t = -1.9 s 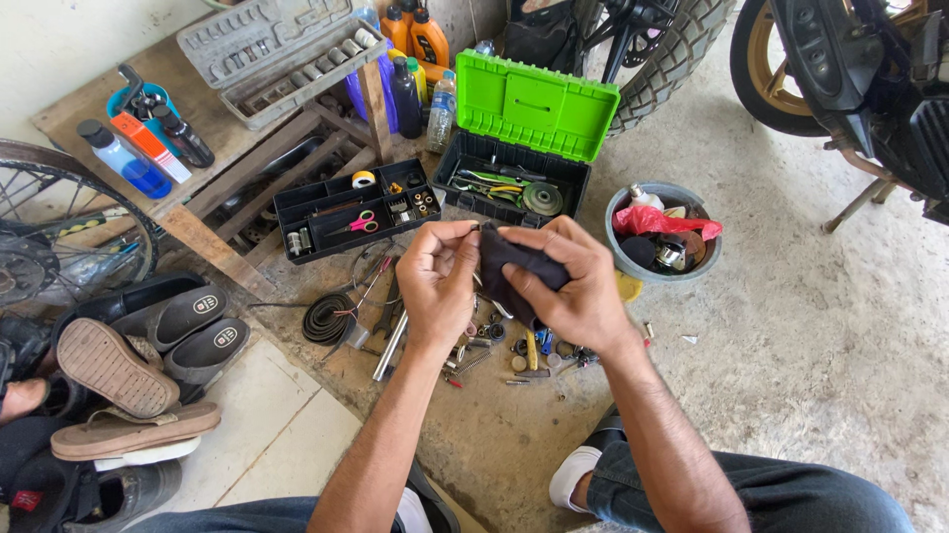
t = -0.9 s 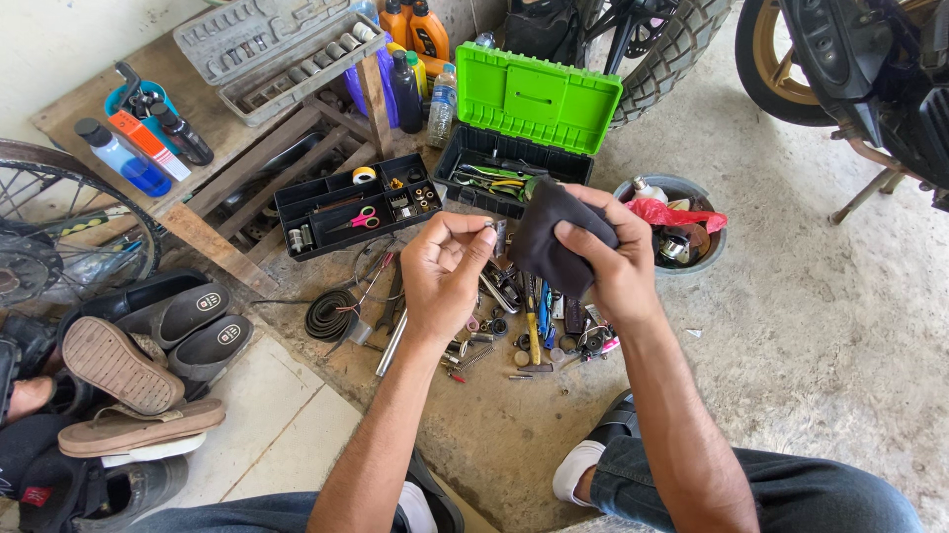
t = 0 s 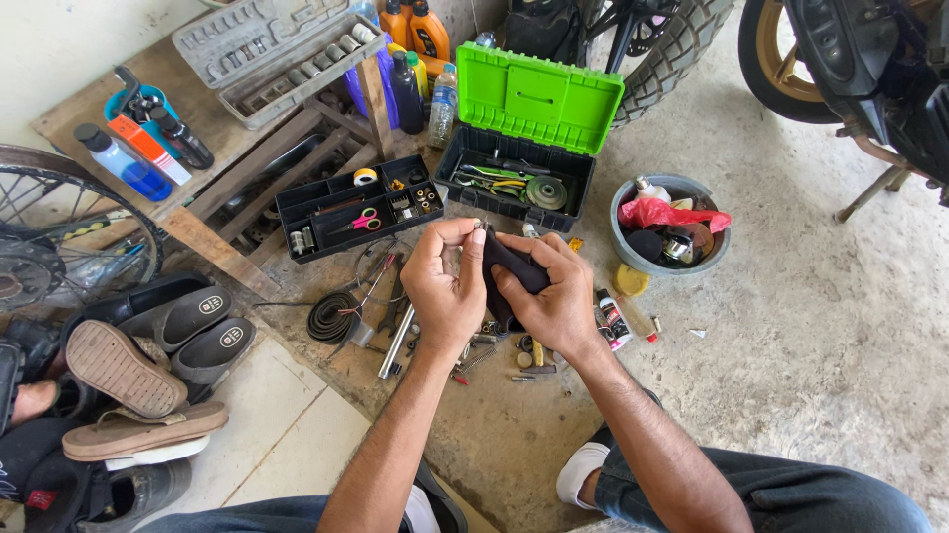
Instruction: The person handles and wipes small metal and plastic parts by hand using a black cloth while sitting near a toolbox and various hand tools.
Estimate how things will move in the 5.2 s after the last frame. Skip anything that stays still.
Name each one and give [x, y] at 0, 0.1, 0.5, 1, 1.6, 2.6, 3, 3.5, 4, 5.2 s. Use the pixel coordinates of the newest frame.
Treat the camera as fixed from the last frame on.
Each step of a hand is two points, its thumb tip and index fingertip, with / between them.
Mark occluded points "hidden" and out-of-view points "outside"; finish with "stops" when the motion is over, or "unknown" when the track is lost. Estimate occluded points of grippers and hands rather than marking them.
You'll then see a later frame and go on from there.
black cloth: [510, 275] [508, 279] [537, 248] [512, 267] [546, 277] [577, 279] [590, 290] [587, 286] hidden hidden
small metal clipper blade: [483, 225] [480, 221] [490, 241] [475, 225] [465, 227] [508, 264] [513, 261] [507, 253] [496, 223] [513, 235]
left hand: [477, 231]/[473, 227] [475, 226]/[471, 222] [486, 229]/[482, 229] [476, 237]/[474, 236] [451, 220]/[452, 214] [500, 262]/[503, 254] [506, 260]/[509, 252] [500, 252]/[502, 244] [485, 224]/[487, 213] [509, 240]/[489, 218]
right hand: [499, 271]/[502, 234] [497, 276]/[497, 240] [530, 244]/[539, 208] [504, 266]/[508, 226] [544, 271]/[528, 244] [584, 277]/[586, 278] [596, 301]/[615, 296] [588, 296]/[610, 291] [534, 236]/[542, 221] [517, 252]/[519, 231]

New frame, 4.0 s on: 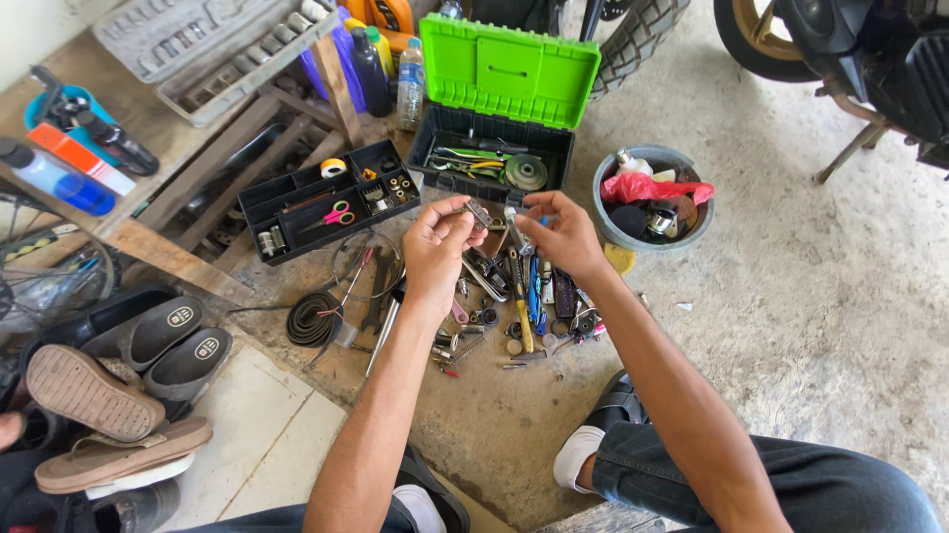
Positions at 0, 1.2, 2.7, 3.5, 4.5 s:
small metal clipper blade: [479, 213] [497, 231] [495, 232] [502, 224] [432, 210]
left hand: [468, 216]/[469, 204] [492, 240]/[469, 217] [486, 239]/[483, 222] [488, 241]/[484, 227] [418, 213]/[416, 212]
right hand: [520, 223]/[527, 207] [502, 250]/[502, 227] [514, 246]/[510, 226] [521, 231]/[513, 215] [445, 207]/[445, 204]

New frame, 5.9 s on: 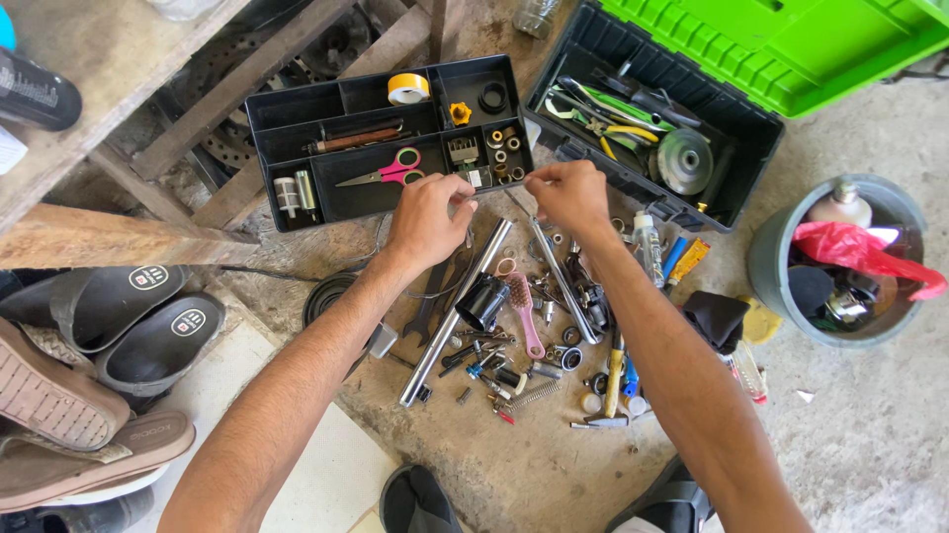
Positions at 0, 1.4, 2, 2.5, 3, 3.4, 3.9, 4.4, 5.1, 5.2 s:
black cloth: [715, 318] [715, 318] [715, 318] [715, 318] [715, 318] [699, 317] [689, 321] [781, 343] outside hidden
chrome deep socket: [547, 370] [547, 370] [547, 370] [534, 370] [533, 353] [563, 342] [564, 322] [629, 318] outside outside
left hand: [472, 203]/[468, 196] [555, 275]/[544, 276] [510, 318]/[512, 312] [521, 379]/[524, 358] [526, 365]/[518, 350] [554, 351]/[554, 329] [555, 325]/[554, 312] [602, 287]/[603, 286] [842, 391]/[822, 395] outside/[948, 504]
right hand: [531, 182]/[532, 181] [656, 346]/[657, 336] [596, 337]/[601, 319] [590, 327]/[592, 297] [665, 323]/[674, 309] [697, 319]/[718, 315] [662, 325]/[715, 317] [751, 308]/[751, 288] outside outside

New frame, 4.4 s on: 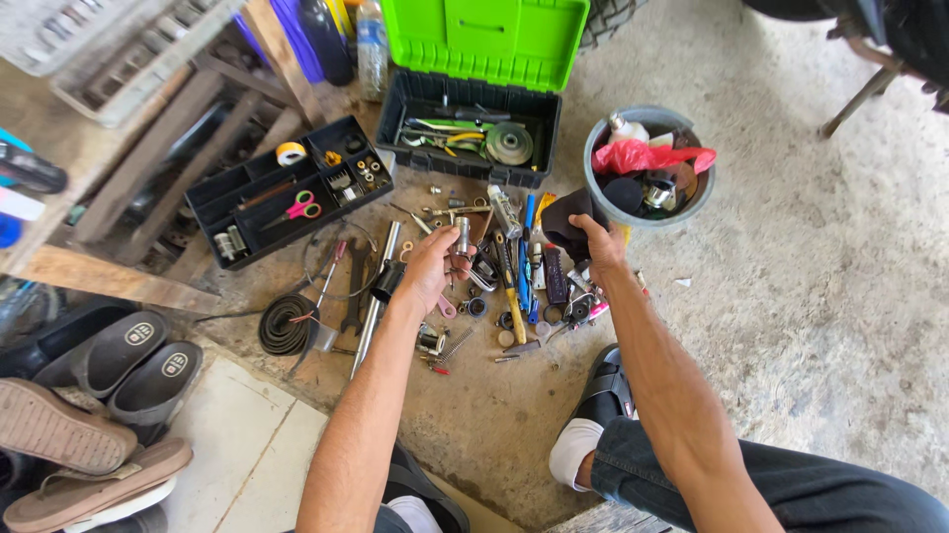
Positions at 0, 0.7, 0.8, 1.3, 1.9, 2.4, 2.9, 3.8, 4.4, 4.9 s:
black cloth: [568, 221] [523, 202] [488, 216] [466, 350] [483, 391] [492, 357] [521, 275] [447, 377] [507, 296] [435, 394]
chrome deep socket: [461, 234] [464, 210] [462, 218] [458, 246] [452, 278] [429, 280] [407, 283] [405, 299] [404, 314] [402, 302]
left hand: [456, 230]/[463, 233] [445, 166]/[462, 181] [432, 170]/[451, 174] [419, 201]/[461, 216] [435, 233]/[450, 244] [546, 334]/[542, 313] [368, 231]/[425, 260] [422, 264]/[448, 274] [381, 238]/[429, 243] [371, 241]/[410, 254]
right hand: [575, 219]/[577, 209] [502, 181]/[513, 107] [462, 187]/[478, 118] [452, 256]/[466, 200] [474, 316]/[475, 280] [504, 260]/[518, 201] [535, 209]/[515, 171] [460, 287]/[475, 239] [520, 235]/[531, 194] [446, 312]/[457, 274]

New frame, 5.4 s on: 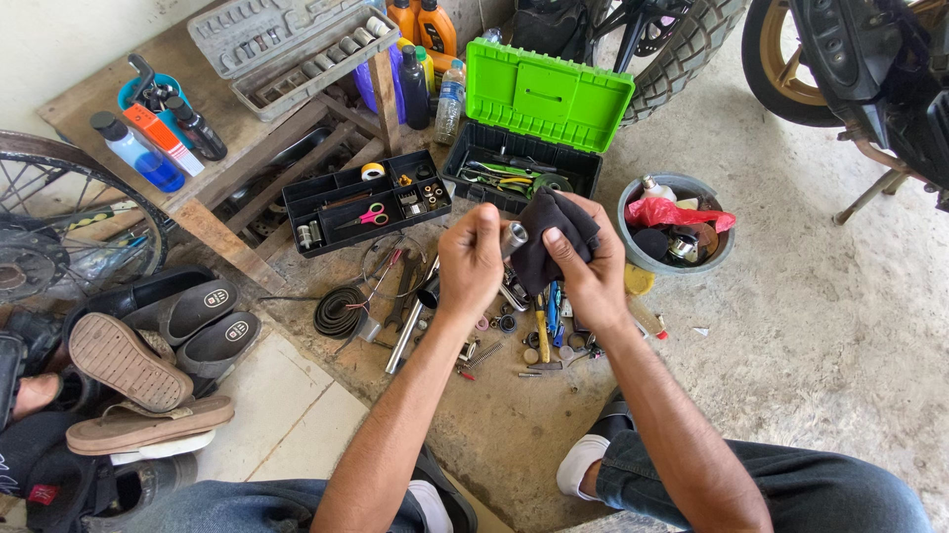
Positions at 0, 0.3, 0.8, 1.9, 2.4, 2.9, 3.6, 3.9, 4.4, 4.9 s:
black cloth: [552, 237] [551, 254] [567, 259] [555, 260] [535, 256] [568, 272] [552, 276] [565, 230] [535, 255] [508, 275]
chrome deep socket: [513, 237] [494, 240] [523, 266] [471, 225] [487, 242] [519, 267] [515, 237] [493, 235] [506, 256] [481, 240]
left hand: [492, 210]/[508, 233] [476, 191]/[492, 238] [532, 223]/[510, 252] [467, 192]/[475, 218] [465, 193]/[489, 237] [517, 227]/[502, 251] [506, 220]/[494, 241] [473, 206]/[493, 243] [479, 221]/[522, 217] [454, 217]/[500, 218]
right hand: [548, 231]/[554, 201] [544, 269]/[529, 238] [552, 273]/[551, 242] [534, 259]/[540, 222] [536, 268]/[524, 234] [541, 286]/[541, 260] [553, 236]/[531, 238] [558, 226]/[577, 189] [524, 254]/[542, 227] [493, 278]/[508, 252]

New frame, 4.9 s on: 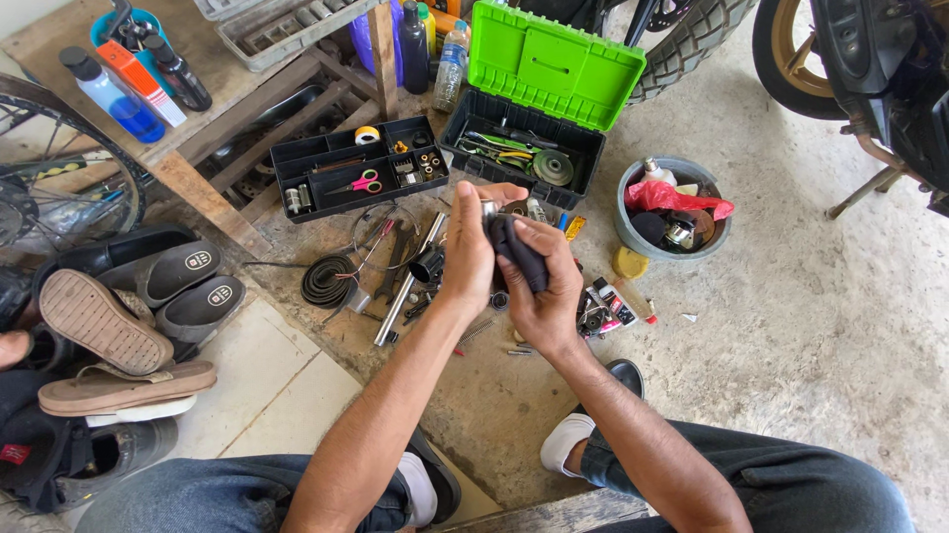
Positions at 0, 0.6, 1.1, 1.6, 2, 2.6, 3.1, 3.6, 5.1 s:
black cloth: [519, 252] [554, 213] [515, 238] [505, 263] [556, 196] [592, 254] [591, 274] [591, 274] hidden
chrome deep socket: [489, 215] [469, 214] [457, 205] [445, 196] [471, 219] [478, 245] [478, 255] [469, 253] [520, 202]
left hand: [462, 188]/[510, 193] [444, 163]/[479, 198] [467, 191]/[498, 190] [410, 153]/[460, 184] [454, 180]/[483, 211] [474, 215]/[485, 242] [475, 228]/[484, 248] [467, 226]/[476, 245] [547, 213]/[529, 190]
right hand: [500, 255]/[518, 229] [550, 225]/[567, 179] [500, 250]/[515, 203] [505, 270]/[499, 229] [569, 177]/[548, 182] [604, 245]/[600, 259] [595, 291]/[617, 271] [549, 305]/[555, 306] [574, 187]/[540, 199]

